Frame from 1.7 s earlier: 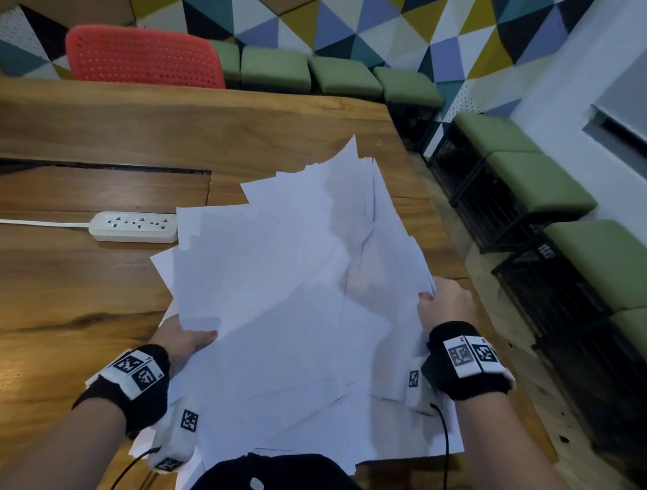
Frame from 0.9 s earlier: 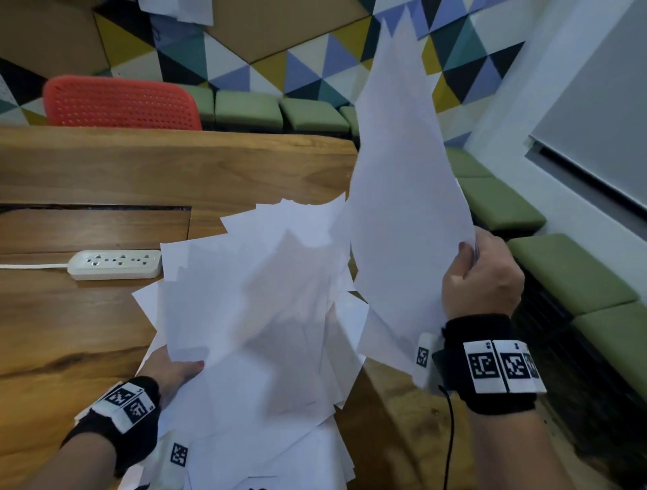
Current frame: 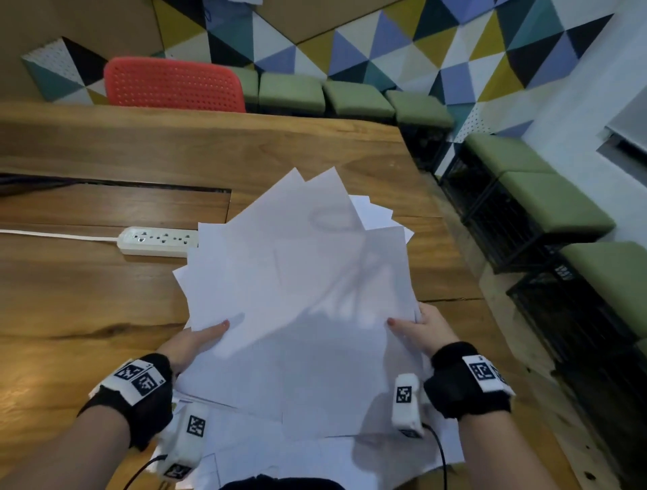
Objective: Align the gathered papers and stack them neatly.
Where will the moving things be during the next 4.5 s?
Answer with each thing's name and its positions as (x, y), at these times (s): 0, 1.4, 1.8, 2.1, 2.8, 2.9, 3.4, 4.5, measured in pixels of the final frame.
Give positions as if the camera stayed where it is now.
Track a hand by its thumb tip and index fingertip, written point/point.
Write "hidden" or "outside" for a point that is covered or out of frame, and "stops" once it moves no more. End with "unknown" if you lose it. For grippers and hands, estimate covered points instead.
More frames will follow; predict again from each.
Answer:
bunch of white paper sheets: (301, 318) (287, 337) (283, 344) (285, 343) (281, 340) (279, 342) (285, 350) (285, 352)
left hand: (229, 321)/(231, 323) (216, 344)/(218, 342) (208, 342)/(216, 341) (234, 348)/(227, 332) (228, 335)/(224, 324) (224, 329)/(231, 332) (245, 346)/(233, 339) (244, 368)/(235, 341)
right hand: (388, 321)/(385, 309) (356, 314)/(361, 321) (352, 301)/(353, 309) (329, 328)/(339, 310) (331, 337)/(323, 337) (333, 336)/(324, 334) (341, 335)/(328, 326) (344, 292)/(331, 308)

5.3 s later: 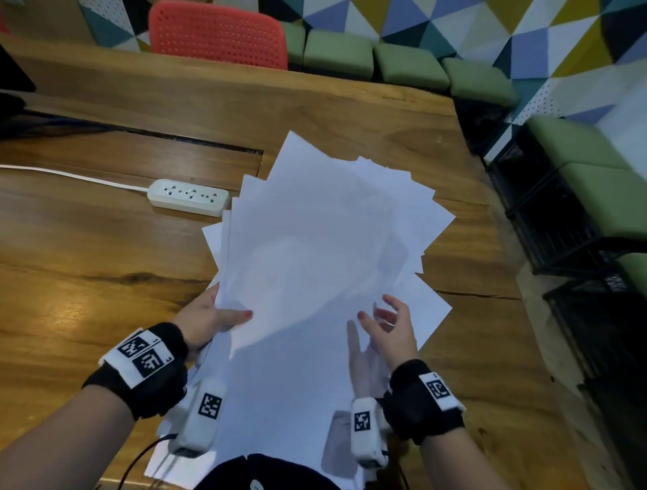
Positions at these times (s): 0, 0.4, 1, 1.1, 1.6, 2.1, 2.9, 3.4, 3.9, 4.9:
bunch of white paper sheets: (303, 308) (324, 294) (342, 300) (356, 299) (363, 300) (362, 300) (366, 302) (364, 307) (349, 312) (318, 314)
left hand: (262, 328)/(260, 289) (273, 309)/(280, 275) (291, 298)/(285, 284) (263, 284)/(242, 264) (262, 276)/(239, 235) (269, 267)/(262, 251) (301, 259)/(268, 240) (311, 273)/(279, 251) (271, 291)/(248, 270) (239, 284)/(236, 269)
right hand: (357, 313)/(379, 297) (393, 326)/(372, 304) (391, 340)/(392, 330) (412, 346)/(412, 335) (417, 352)/(416, 354) (419, 346)/(416, 355) (411, 347)/(419, 346) (415, 355)/(419, 348) (404, 346)/(408, 347) (387, 345)/(400, 342)

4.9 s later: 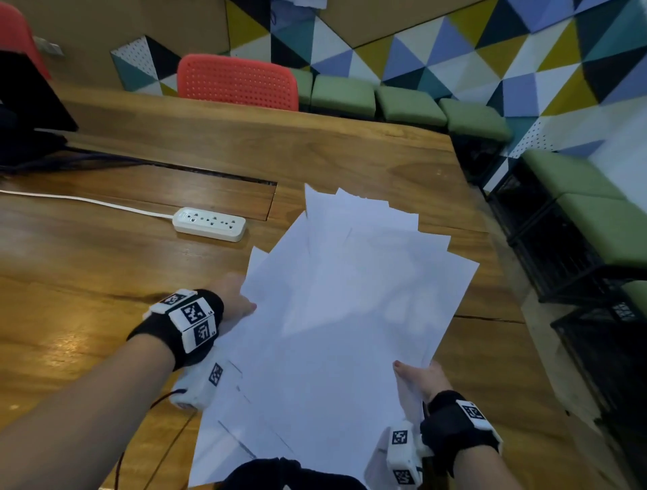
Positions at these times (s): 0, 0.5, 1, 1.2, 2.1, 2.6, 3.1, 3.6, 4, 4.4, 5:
bunch of white paper sheets: (329, 333) (333, 294) (352, 306) (343, 306) (293, 314) (300, 317) (301, 316) (299, 322) (296, 322) (296, 319) (305, 324)
left hand: (257, 303)/(254, 289) (255, 201)/(264, 196) (304, 272)/(304, 256) (290, 289)/(282, 265) (224, 313)/(231, 308) (250, 308)/(245, 304) (237, 311)/(241, 303) (237, 312)/(240, 307) (236, 312)/(240, 303) (235, 311)/(237, 305) (257, 306)/(259, 301)
right hand: (395, 366)/(407, 364) (389, 366)/(400, 367) (392, 358)/(395, 367) (393, 347)/(387, 341) (384, 278)/(392, 264) (381, 292)/(382, 291) (377, 279)/(419, 278) (374, 286)/(416, 274) (375, 287)/(387, 284) (399, 324)/(395, 303) (390, 333)/(407, 335)

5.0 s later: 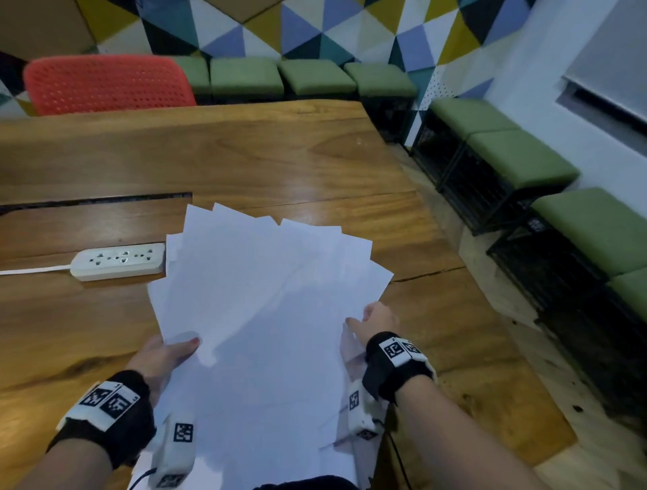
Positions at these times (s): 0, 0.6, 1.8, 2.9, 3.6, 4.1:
bunch of white paper sheets: (263, 338) (265, 340) (266, 330) (262, 340) (249, 343) (251, 344)
left hand: (203, 339)/(205, 331) (199, 337)/(199, 330) (188, 346)/(195, 340) (186, 321)/(194, 339) (198, 360)/(199, 349) (201, 358)/(201, 351)
right hand: (350, 317)/(366, 313) (353, 283)/(371, 282) (353, 320)/(357, 312) (346, 336)/(338, 321) (351, 339)/(364, 316) (370, 346)/(364, 335)

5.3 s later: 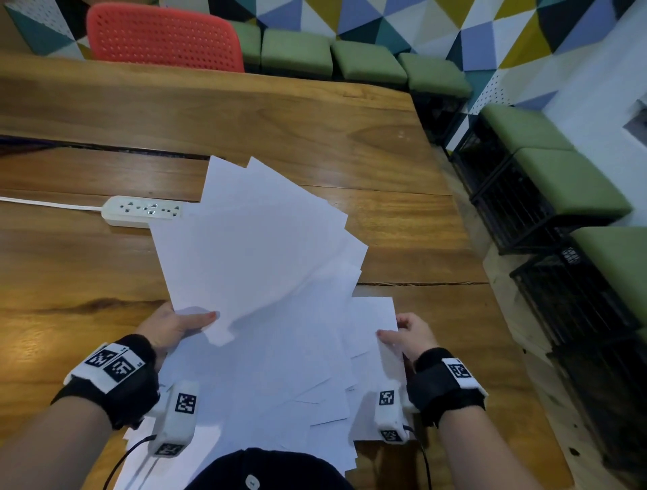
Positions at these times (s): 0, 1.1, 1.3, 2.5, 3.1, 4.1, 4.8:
bunch of white paper sheets: (265, 313) (260, 312) (266, 314) (274, 309) (259, 307) (288, 222) (296, 162)
left hand: (217, 316)/(218, 312) (212, 306)/(209, 306) (209, 307)/(205, 304) (201, 305)/(201, 312) (198, 306)/(209, 312) (246, 275)/(226, 301) (232, 229)/(223, 210)
right hand: (379, 337)/(386, 323) (388, 338)/(397, 335) (420, 314)/(425, 309) (388, 281)/(396, 279) (375, 301)/(374, 292) (351, 281)/(357, 264) (373, 254)/(379, 234)

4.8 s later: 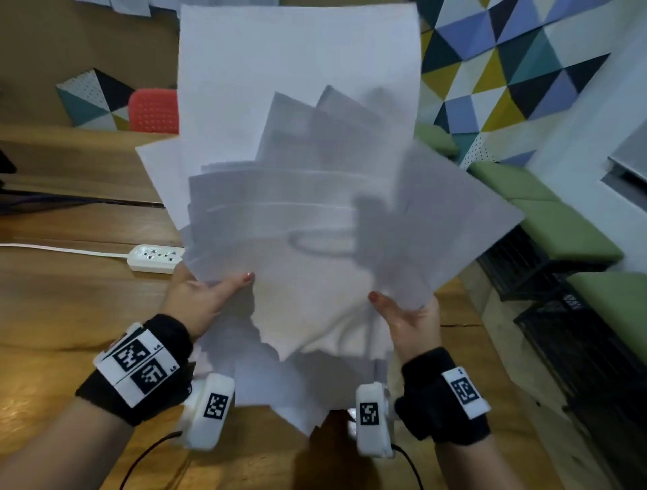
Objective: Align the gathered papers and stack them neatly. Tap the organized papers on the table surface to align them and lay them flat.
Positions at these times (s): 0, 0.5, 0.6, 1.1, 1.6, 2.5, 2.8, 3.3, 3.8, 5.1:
bunch of white paper sheets: (303, 217) (305, 177) (300, 178) (312, 175) (310, 197) (310, 217) (296, 211) (291, 212) (286, 218) (325, 197)
left hand: (248, 272)/(241, 256) (250, 251)/(234, 220) (262, 262)/(249, 236) (254, 267)/(246, 256) (260, 297)/(255, 279) (265, 305)/(258, 286) (247, 305)/(244, 286) (250, 298)/(247, 283) (247, 295)/(246, 279) (293, 301)/(272, 261)
right hand: (369, 294)/(372, 275) (368, 287)/(370, 276) (365, 293)/(369, 283) (378, 302)/(388, 284) (379, 326)/(400, 297) (376, 324)/(394, 299) (402, 319)/(404, 306) (421, 287)/(412, 289) (422, 291)/(412, 287) (366, 314)/(384, 300)

